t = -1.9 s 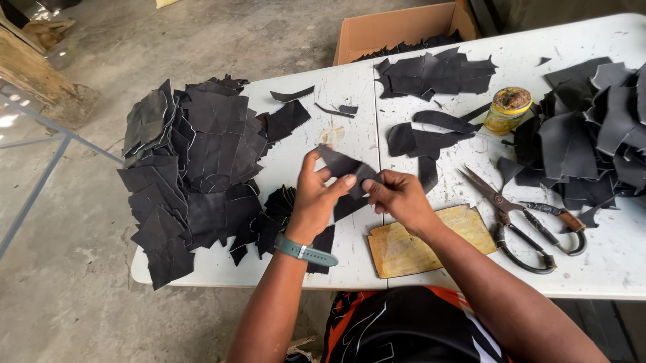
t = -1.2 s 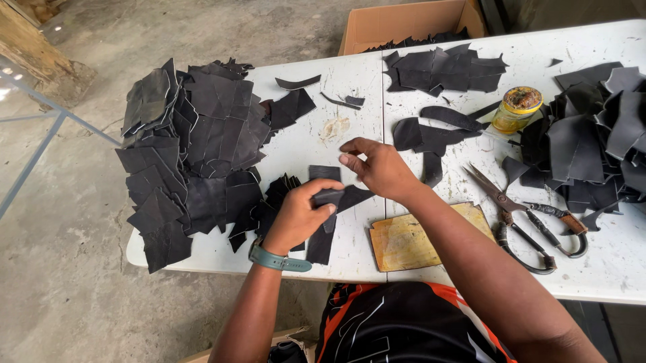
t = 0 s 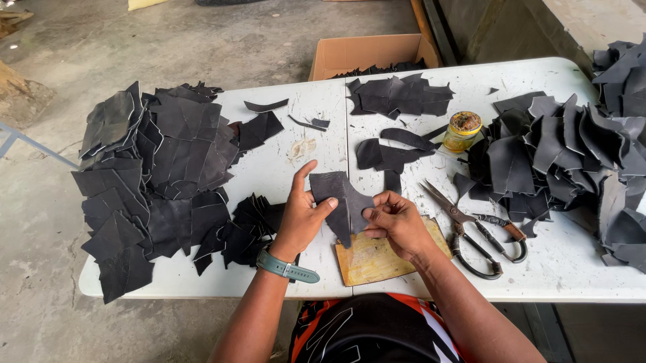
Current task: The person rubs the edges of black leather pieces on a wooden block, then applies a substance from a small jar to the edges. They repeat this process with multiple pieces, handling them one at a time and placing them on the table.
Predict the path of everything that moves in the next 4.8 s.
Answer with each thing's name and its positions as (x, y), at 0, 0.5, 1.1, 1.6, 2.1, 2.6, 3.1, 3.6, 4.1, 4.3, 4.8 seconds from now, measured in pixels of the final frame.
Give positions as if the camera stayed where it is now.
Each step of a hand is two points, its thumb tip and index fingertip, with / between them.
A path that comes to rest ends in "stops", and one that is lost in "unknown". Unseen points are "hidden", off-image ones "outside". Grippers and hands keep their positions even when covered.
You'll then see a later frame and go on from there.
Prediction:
tapered black leather piece: (333, 202) (337, 213) (351, 252) (353, 254) (344, 254) stops
curved pointed black leather piece: (358, 206) (360, 218) (374, 255) (375, 257) (366, 256) (367, 256) (366, 259) (361, 269) (347, 204) stops
short black leather strip: (393, 182) (393, 182) (393, 182) (393, 182) (393, 182) (393, 182) (393, 182) (393, 182) (393, 182) (393, 182) (374, 177)
left hand: (334, 202)/(317, 162) (339, 211)/(337, 181) (346, 248)/(342, 220) (350, 252)/(347, 211) (343, 252)/(335, 217) (342, 252)/(337, 218) (344, 254)/(341, 224) stops
right hand: (370, 210)/(373, 204) (367, 231)/(366, 216) (381, 262)/(383, 246) (382, 263)/(385, 244) (376, 269)/(381, 250) (384, 280)/(379, 252) (370, 275)/(377, 252) (372, 279)/(382, 268) (349, 204)/(356, 194) (362, 197)/(373, 184) (387, 205)/(389, 170)

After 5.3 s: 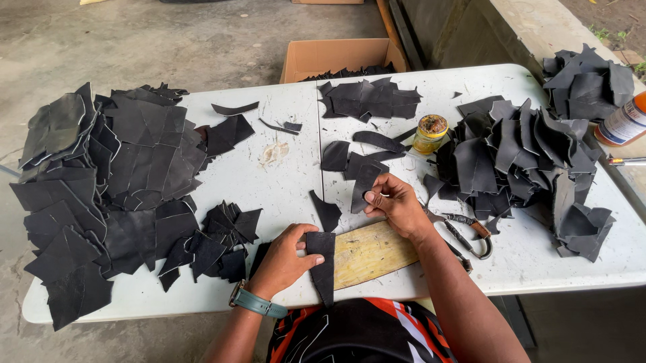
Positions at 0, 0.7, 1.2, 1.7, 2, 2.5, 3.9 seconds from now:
short black leather strip: (363, 189) (336, 199) (339, 190) stops
long rounded black leather piece: (378, 140) (378, 140) (378, 140) (368, 135) (365, 131) (359, 219) (345, 262)
small glass glue jar with yellow label: (429, 137) (429, 137) (429, 137) (429, 137) (429, 137) (429, 137) (394, 161)
crusty yellow jar lid: (433, 124) (433, 124) (433, 124) (433, 124) (433, 124) (433, 124) (409, 156)
left hand: (321, 261)/(316, 232) (327, 260)/(321, 229) (326, 261)/(319, 229) (323, 258)/(315, 227) (328, 255)/(321, 223) (323, 255)/(315, 222) (411, 197)/(386, 126)
right hand: (369, 195)/(370, 187) (352, 207)/(352, 199) (338, 208)/(345, 180) (383, 149)/(383, 145) (378, 151)/(378, 146) (373, 207)/(363, 196) (394, 165)/(401, 149)

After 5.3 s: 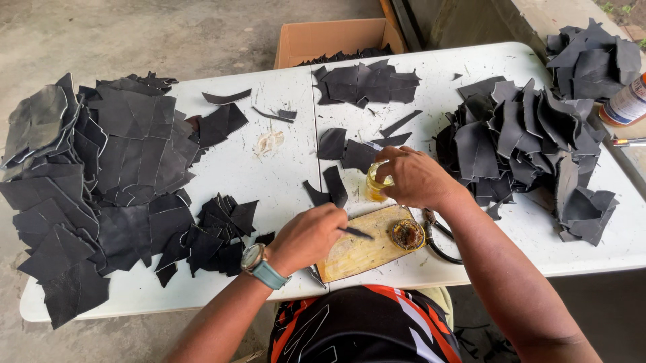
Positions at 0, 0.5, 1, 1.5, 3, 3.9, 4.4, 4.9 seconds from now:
tapered black leather piece: (351, 231) (341, 217) (370, 233) (376, 234) (373, 236) (338, 228) (335, 229) (377, 222)
long rounded black leather piece: (355, 232) (341, 213) (372, 232) (378, 232) (375, 233) (339, 222) (337, 225) (377, 217)
small glass glue jar with yellow label: (378, 184) (393, 188) stops
left hand: (344, 232)/(339, 231) (340, 215)/(344, 189) (365, 221)/(372, 186) (371, 218)/(376, 180) (368, 218)/(368, 187) (333, 217)/(334, 191) (331, 232)/(335, 203) (366, 225)/(369, 193)
right hand: (380, 196)/(376, 185) (406, 203)/(383, 184) (449, 243)/(420, 205) (422, 234)/(401, 195) (410, 221)/(406, 165) (417, 201)/(393, 169) (425, 198)/(388, 180) (453, 238)/(436, 195)

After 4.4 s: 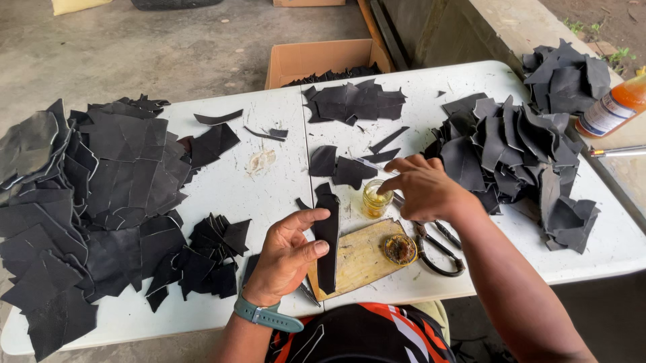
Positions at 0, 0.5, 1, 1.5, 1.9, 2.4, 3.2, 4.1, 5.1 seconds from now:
tapered black leather piece: (326, 244) (361, 238) (381, 231) (376, 225) (363, 207) (365, 210) (345, 200) (348, 198) (356, 208)
long rounded black leather piece: (328, 240) (361, 232) (381, 227) (376, 219) (364, 203) (366, 207) (347, 197) (350, 195) (359, 205)
left hand: (323, 246)/(326, 218) (357, 239)/(359, 207) (378, 237)/(381, 198) (373, 231)/(373, 189) (364, 221)/(359, 170) (363, 221)/(364, 172) (343, 211)/(341, 172) (344, 215)/(346, 173) (353, 224)/(354, 180)
right hand: (414, 211)/(378, 193) (442, 251)/(423, 209) (447, 263)/(413, 203) (422, 265)/(397, 208) (409, 273)/(388, 232) (411, 268)/(388, 243) (400, 228)/(384, 200) (409, 254)/(384, 222) (397, 285)/(373, 258)

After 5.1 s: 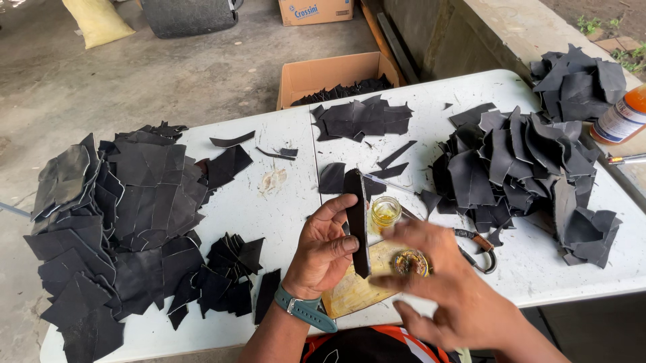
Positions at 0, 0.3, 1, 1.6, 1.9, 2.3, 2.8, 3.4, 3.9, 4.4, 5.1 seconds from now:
tapered black leather piece: (357, 226) (362, 237) (369, 261) (361, 252) (361, 252) (353, 234) (359, 262) (359, 263) (355, 256) (353, 238) (353, 250)
long rounded black leather piece: (359, 223) (364, 234) (370, 257) (363, 249) (363, 249) (355, 231) (361, 259) (361, 259) (358, 253) (355, 235) (355, 246)
left hand: (353, 241)/(355, 198) (359, 254)/(362, 207) (365, 277)/(375, 227) (357, 271)/(364, 215) (358, 268)/(362, 210) (352, 251)/(354, 195) (357, 280)/(365, 217) (354, 280)/(366, 225) (353, 274)/(360, 214) (352, 254)/(354, 197) (350, 265)/(353, 215)
right hand: (398, 302)/(372, 276) (398, 259)/(378, 226) (416, 242)/(392, 206) (406, 256)/(383, 227) (401, 259)/(379, 235) (395, 319)/(367, 307) (406, 252)/(383, 221) (402, 268)/(376, 234) (398, 259)/(375, 224) (391, 302)/(364, 278) (390, 269)/(370, 242)

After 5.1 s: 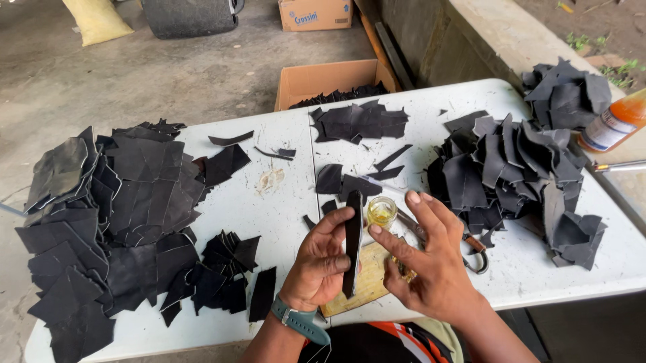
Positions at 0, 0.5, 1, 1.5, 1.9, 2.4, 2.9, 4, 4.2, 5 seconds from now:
tapered black leather piece: (352, 245) (360, 262) (354, 257) (344, 242) hidden hidden hidden hidden hidden (304, 254)
long rounded black leather piece: (354, 242) (362, 259) (356, 254) (346, 239) (312, 228) (315, 232) (313, 232) (344, 220) (364, 215) (385, 232)
small glass glue jar with yellow label: (381, 215) (381, 215) (381, 215) (381, 215) (381, 215) (381, 215) (374, 217) (364, 149) stops
crusty yellow jar lid: (402, 268) (402, 268) (402, 268) (402, 268) (402, 263) (385, 208) (375, 206) (365, 137) stops
left hand: (349, 260)/(353, 211) (357, 277)/(367, 227) (350, 272)/(362, 223) (342, 255)/(346, 207) (314, 243)/(298, 193) (316, 246)/(301, 198) (315, 249)/(299, 201) (330, 226)/(335, 212) (352, 219)/(366, 214) (300, 258)/(288, 244)
right hand: (388, 264)/(370, 236) (402, 246)/(384, 213) (400, 245)/(376, 217) (385, 294)/(358, 273) (401, 278)/(394, 253) (385, 218)/(377, 198) (370, 224)/(373, 210) (359, 180)/(366, 122) (366, 224)/(352, 159) (391, 242)/(398, 216)

